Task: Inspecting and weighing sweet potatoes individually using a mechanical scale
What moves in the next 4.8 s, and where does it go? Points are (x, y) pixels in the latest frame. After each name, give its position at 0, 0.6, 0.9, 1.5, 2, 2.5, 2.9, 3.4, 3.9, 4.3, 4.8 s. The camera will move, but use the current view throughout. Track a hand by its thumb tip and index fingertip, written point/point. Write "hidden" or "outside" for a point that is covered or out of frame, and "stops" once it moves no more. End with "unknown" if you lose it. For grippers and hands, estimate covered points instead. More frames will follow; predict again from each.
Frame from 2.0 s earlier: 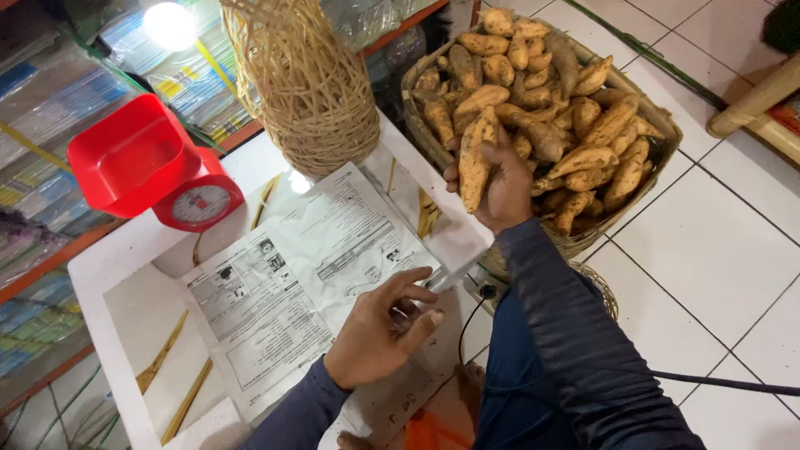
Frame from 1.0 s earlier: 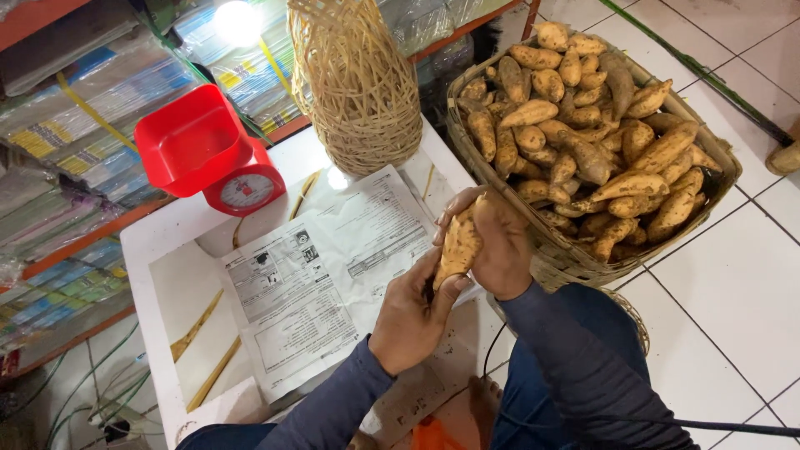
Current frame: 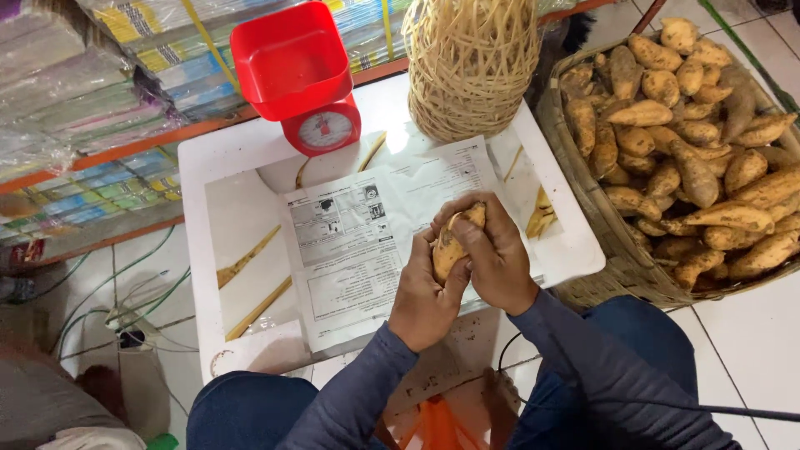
tapered orange sweet potato: (455, 243) (450, 256) (446, 260) (464, 264) (462, 267) (476, 265) (480, 268) (480, 270) (474, 264) (479, 260) (480, 272)
left hand: (464, 255)/(447, 224) (455, 268)/(460, 237) (458, 278)/(447, 234) (464, 284)/(468, 247) (453, 285)/(475, 261) (468, 287)/(483, 259) (475, 284)/(488, 251) (466, 286)/(479, 257) (483, 291)/(474, 247) (473, 281)/(480, 246) (488, 302)/(491, 272)
right hand: (459, 219)/(445, 211) (468, 229)/(451, 211) (474, 217)/(453, 238) (495, 225)/(468, 238) (481, 240)/(451, 230) (512, 229)/(464, 228) (507, 230)/(470, 240) (509, 233)/(474, 242) (488, 238)/(468, 233) (513, 235)/(475, 214) (510, 223)/(472, 245)

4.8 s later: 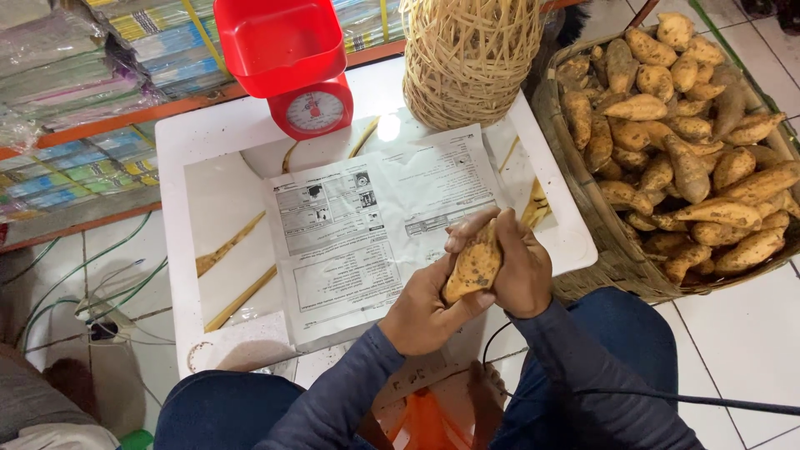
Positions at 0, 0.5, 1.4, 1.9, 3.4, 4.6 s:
left hand: (482, 293)/(485, 263) (472, 287)/(471, 258) (480, 283)/(479, 258) (470, 284)/(481, 257) (473, 284)/(466, 233) (478, 284)/(475, 242)
right hand: (507, 211)/(467, 234) (468, 240)/(454, 226) (504, 216)/(457, 219) (511, 209)/(468, 234) (475, 226)/(463, 227) (503, 205)/(474, 231)

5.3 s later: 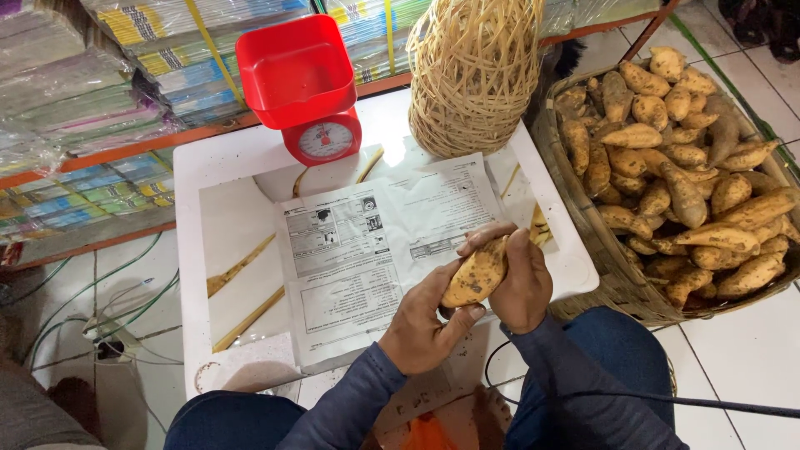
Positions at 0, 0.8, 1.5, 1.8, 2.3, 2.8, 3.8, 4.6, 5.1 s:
tapered orange sweet potato: (476, 273) (472, 272) (481, 276) (475, 269) (472, 271) (471, 271) (472, 278) (465, 278) (447, 271)
left hand: (477, 307)/(470, 257) (480, 303)/(469, 259) (481, 310)/(468, 257) (473, 301)/(458, 254) (468, 297)/(452, 256) (467, 301)/(454, 259) (468, 309)/(481, 299) (446, 289)/(474, 314) (422, 266)/(430, 259)
right hand: (524, 232)/(478, 246) (477, 251)/(469, 227) (534, 230)/(478, 251) (469, 260)/(470, 234) (472, 246)/(469, 231) (465, 252)/(470, 242) (486, 254)/(468, 244) (473, 254)/(463, 245) (489, 265)/(471, 254)

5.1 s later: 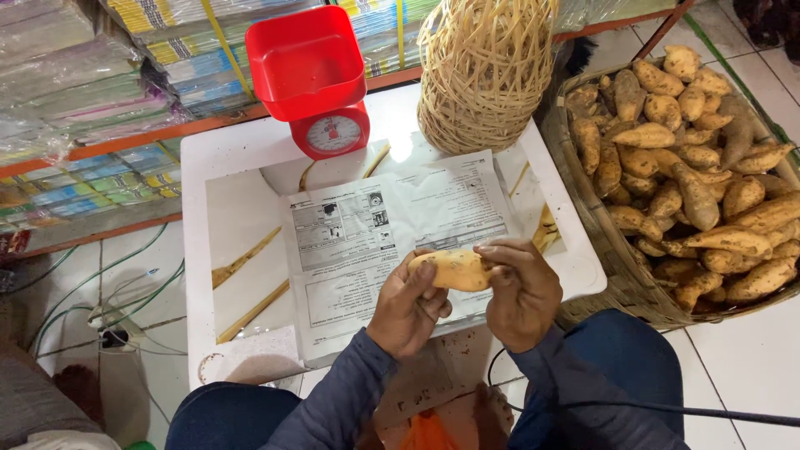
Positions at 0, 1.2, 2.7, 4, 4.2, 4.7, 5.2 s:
tapered orange sweet potato: (455, 269) (457, 280) (472, 265) (487, 279) (476, 275) (479, 281) (477, 274)
left hand: (430, 263)/(438, 256) (436, 265)/(478, 279) (478, 299)/(476, 259) (496, 316)/(476, 272) (486, 309)/(469, 270) (490, 316)/(474, 272) (471, 306)/(466, 265)
right hand: (500, 263)/(480, 252) (478, 248)/(470, 230) (453, 270)/(454, 237) (525, 214)/(491, 254) (476, 245)/(475, 244) (478, 246)/(480, 257) (469, 257)/(475, 231)

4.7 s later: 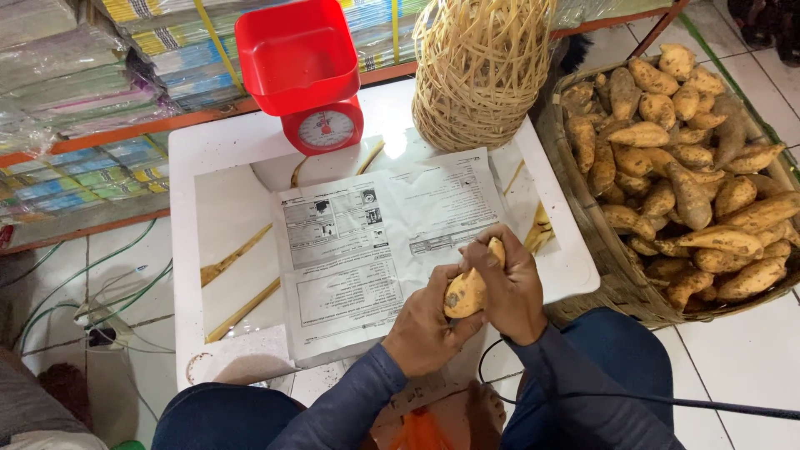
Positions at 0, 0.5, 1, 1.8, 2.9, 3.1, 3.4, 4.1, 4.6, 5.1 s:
left hand: (484, 315)/(468, 271) (464, 305)/(460, 264) (473, 301)/(474, 282) (480, 304)/(467, 266) (480, 313)/(476, 269) (481, 313)/(477, 273) (475, 313)/(473, 266) (478, 312)/(460, 267) (472, 313)/(456, 266) (467, 308)/(452, 265)
right hand: (472, 245)/(474, 255) (462, 256)/(469, 229) (465, 254)/(465, 246) (498, 233)/(470, 244) (490, 234)/(466, 259) (522, 226)/(468, 253) (472, 245)/(469, 255) (483, 247)/(469, 262) (471, 251)/(476, 260) (467, 263)/(468, 253)

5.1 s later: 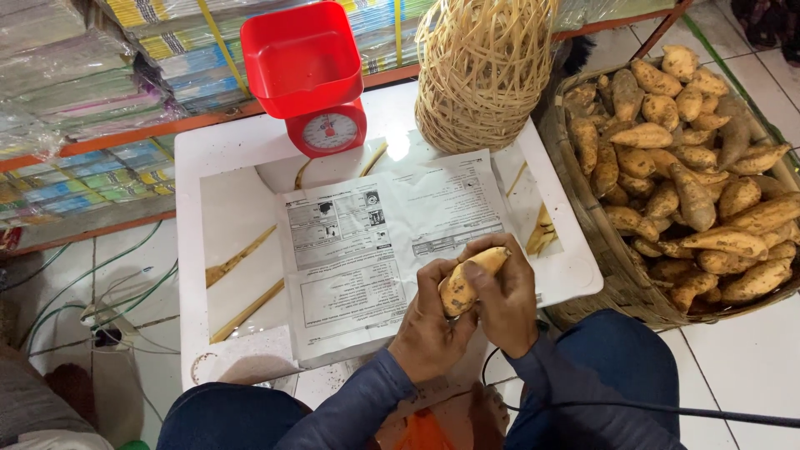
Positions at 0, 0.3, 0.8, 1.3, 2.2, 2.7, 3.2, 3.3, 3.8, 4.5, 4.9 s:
tapered orange sweet potato: (470, 279) (466, 275) (466, 258) (494, 186) (312, 58) (304, 67) (289, 75) (291, 73) (293, 65) stops
left hand: (469, 308)/(454, 266) (478, 305)/(465, 263) (436, 273)/(461, 283) (475, 339)/(443, 317) (441, 353)/(439, 311) (447, 354)/(437, 312) (449, 353)/(436, 311) (450, 354)/(437, 310) (449, 345)/(437, 309) (429, 342)/(446, 304) (442, 344)/(443, 310)
right hand: (469, 263)/(470, 253) (502, 232)/(470, 248) (462, 270)/(450, 230) (511, 174)/(483, 144) (280, 41)/(319, 30) (273, 49)/(316, 31) (266, 41)/(304, 50) (275, 38)/(308, 51) (297, 21)/(286, 15) (673, 340)/(664, 350) (768, 293)/(793, 249)

